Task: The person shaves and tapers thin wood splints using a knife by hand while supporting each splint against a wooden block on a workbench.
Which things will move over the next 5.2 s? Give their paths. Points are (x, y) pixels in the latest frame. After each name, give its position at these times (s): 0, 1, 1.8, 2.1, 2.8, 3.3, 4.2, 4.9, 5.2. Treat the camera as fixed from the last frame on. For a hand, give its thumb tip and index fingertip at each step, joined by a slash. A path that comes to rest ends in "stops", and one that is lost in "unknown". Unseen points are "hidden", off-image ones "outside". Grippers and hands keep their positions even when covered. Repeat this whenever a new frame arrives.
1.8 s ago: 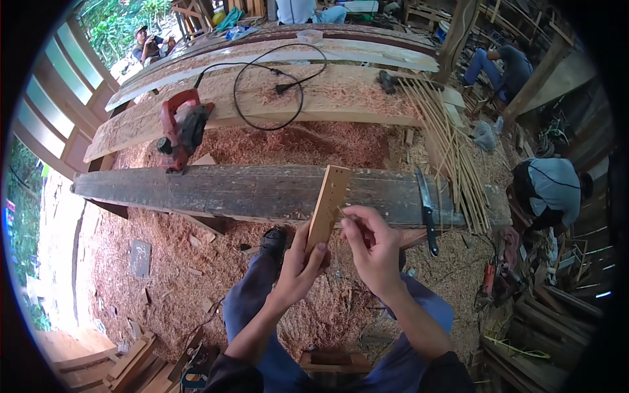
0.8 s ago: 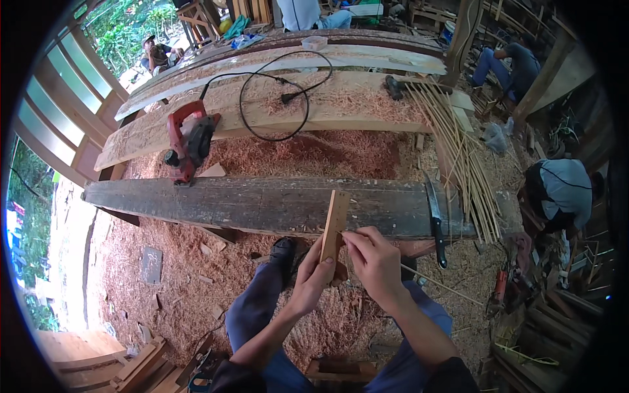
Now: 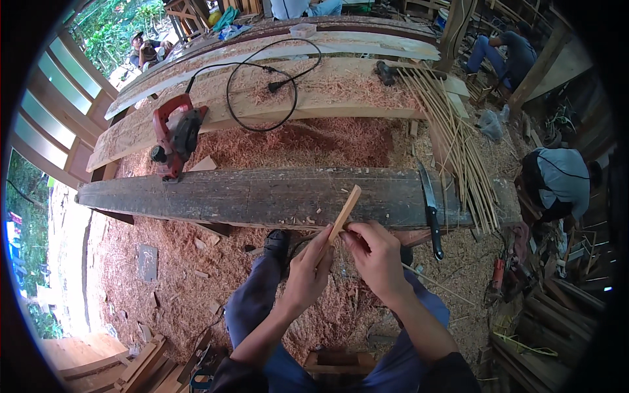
flat wooden block with holes: (343, 216) (341, 214) (341, 224) (344, 219) (332, 220) (347, 219) (326, 213) (339, 194) (340, 199)
thin wood splint: (411, 270) (411, 266) (405, 274) (407, 279) (408, 275) (410, 273) (410, 280) (430, 279) (427, 282)
left hand: (327, 250)/(327, 222) (324, 249)/(322, 220) (329, 251)/(327, 222) (333, 246)/(328, 218) (327, 238)/(333, 231) (335, 248)/(333, 223) (322, 242)/(315, 216) (337, 217)/(332, 194) (344, 229)/(339, 208)
right hand: (347, 234)/(349, 225) (350, 239)/(349, 229) (343, 240)/(344, 233) (345, 239)/(343, 232) (347, 240)/(347, 231) (351, 242)/(349, 230) (348, 246)/(346, 235) (374, 245)/(371, 231) (372, 247)/(369, 230)

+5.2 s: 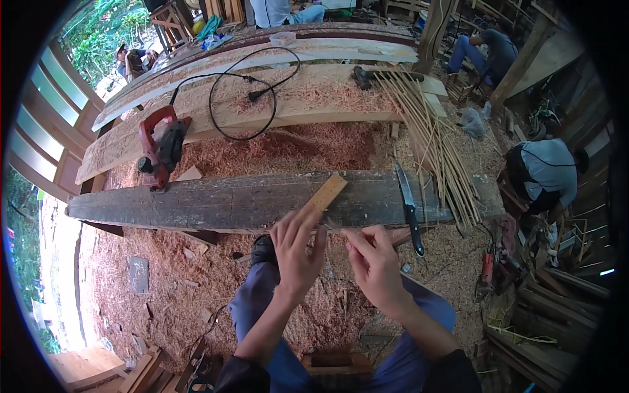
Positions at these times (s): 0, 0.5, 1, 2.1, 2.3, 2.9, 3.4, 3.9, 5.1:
thin wood splint: (408, 277) (353, 247) (352, 247) (322, 231) (326, 250) (331, 256) (330, 263) (337, 251) (332, 267)
black-handled knife: (409, 206) (409, 206) (409, 207) (318, 244) (337, 242) (352, 238) (342, 252) (334, 258) (349, 255)
left hand: (324, 230)/(318, 210) (349, 256)/(352, 249) (350, 252)/(351, 252) (316, 249)/(320, 249) (318, 255)/(326, 259) (328, 262)/(327, 268) (328, 267)/(328, 270) (327, 269)/(331, 274) (326, 271)/(330, 279)
right hand: (351, 246)/(347, 230) (384, 227)/(391, 212) (411, 222)/(418, 200) (334, 249)/(346, 234) (345, 250)/(358, 232) (364, 242)/(379, 230) (352, 260)/(365, 244) (345, 266)/(358, 250) (361, 260)/(376, 245)

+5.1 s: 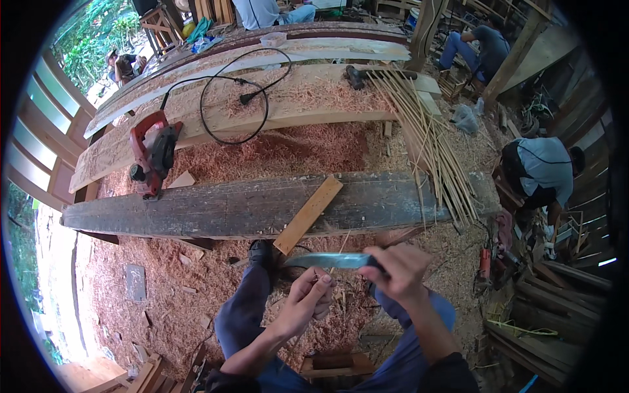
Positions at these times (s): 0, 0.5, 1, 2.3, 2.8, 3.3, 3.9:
thin wood splint: (331, 271) (335, 256) (339, 256) (344, 255) (336, 274) stops
right hand: (361, 264)/(375, 248) (361, 265)/(374, 249) (360, 267)/(371, 249) (352, 269)/(364, 253) stops

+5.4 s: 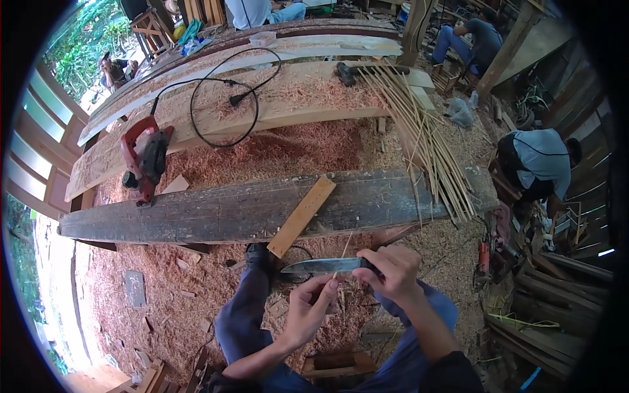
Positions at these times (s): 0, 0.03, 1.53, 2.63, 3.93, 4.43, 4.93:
black-handled knife: (344, 264) (346, 263) (355, 261) (344, 263) (349, 258) (343, 265) (373, 249)
left hand: (334, 279)/(344, 275) (334, 278)/(344, 274) (330, 276)/(338, 278) (333, 279)/(330, 284) (330, 277)/(327, 285) stops
right hand: (352, 269)/(363, 253) (353, 268)/(365, 251) (362, 264)/(378, 248) (350, 269)/(365, 251) (354, 263)/(369, 247) (351, 270)/(364, 253) (383, 251)/(397, 235)

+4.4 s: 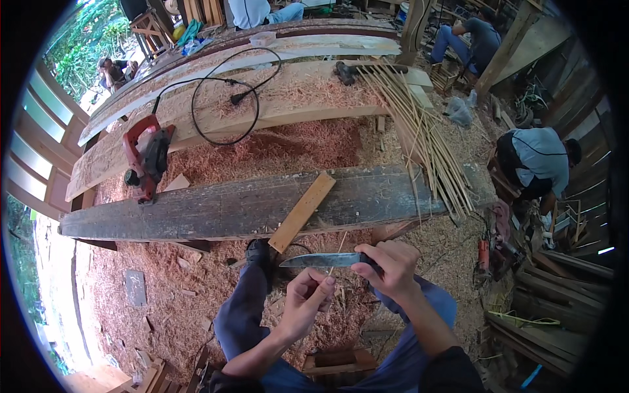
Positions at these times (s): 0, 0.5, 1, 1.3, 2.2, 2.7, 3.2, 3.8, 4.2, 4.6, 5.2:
thin wood splint: (331, 270) (331, 271) (338, 256) (332, 273) (324, 269) (337, 256) (338, 259) (330, 270) (341, 257) (334, 269) (330, 266)
black-handled knife: (343, 259) (372, 244) (338, 265) (375, 231) (350, 258) (339, 265) (340, 268) (380, 232) (342, 265) (376, 238) (342, 255)
left hand: (328, 276)/(326, 284) (331, 277)/(327, 284) (331, 278)/(337, 278) (329, 282)/(333, 264) (322, 275)/(328, 269) (327, 278)/(334, 273) (328, 276)/(336, 280) (325, 274)/(335, 273) (330, 276)/(341, 277) (329, 273)/(340, 279) (327, 268)/(338, 271)
right hand: (351, 264)/(364, 248) (382, 246)/(396, 230) (345, 269)/(360, 250) (377, 246)/(387, 229) (361, 259)/(374, 242) (345, 271)/(357, 252) (347, 270)/(358, 253) (375, 253)/(384, 234) (348, 269)/(359, 252) (377, 253)/(389, 236) (349, 262)/(363, 243)

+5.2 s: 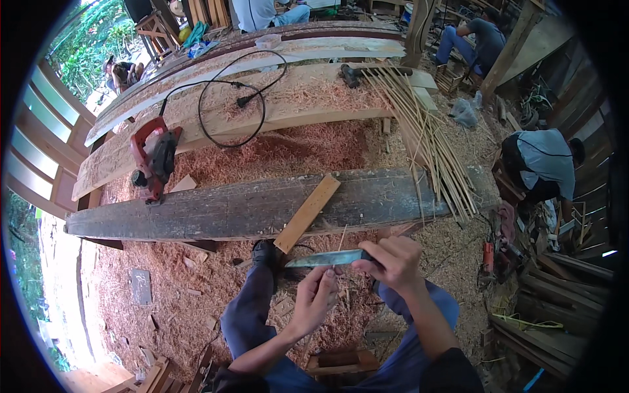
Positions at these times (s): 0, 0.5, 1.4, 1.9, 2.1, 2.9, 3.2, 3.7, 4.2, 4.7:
thin wood splint: (334, 267) (325, 264) (336, 245) (347, 244) (349, 252) (343, 254) (339, 251) (324, 257) (340, 257) (334, 271)
black-handled knife: (346, 256) (352, 253) (339, 255) (354, 253) (396, 216) (362, 247) (359, 242) (354, 248) (336, 267) (388, 228)
left hand: (331, 269)/(341, 272) (322, 268)/(334, 272) (326, 264)/(332, 273) (338, 262)/(350, 254) (345, 257)/(357, 249) (337, 256)/(346, 261) (333, 252)/(344, 255) (320, 260)/(330, 267) (328, 273)/(333, 284) (328, 273)/(339, 277)
right hand: (353, 263)/(366, 245) (362, 255)/(376, 239) (344, 260)/(356, 245) (366, 254)/(379, 239) (399, 226)/(407, 220) (375, 249)/(387, 237) (362, 249)/(381, 235) (363, 253)/(381, 238) (340, 274)/(358, 253) (382, 243)/(401, 229)

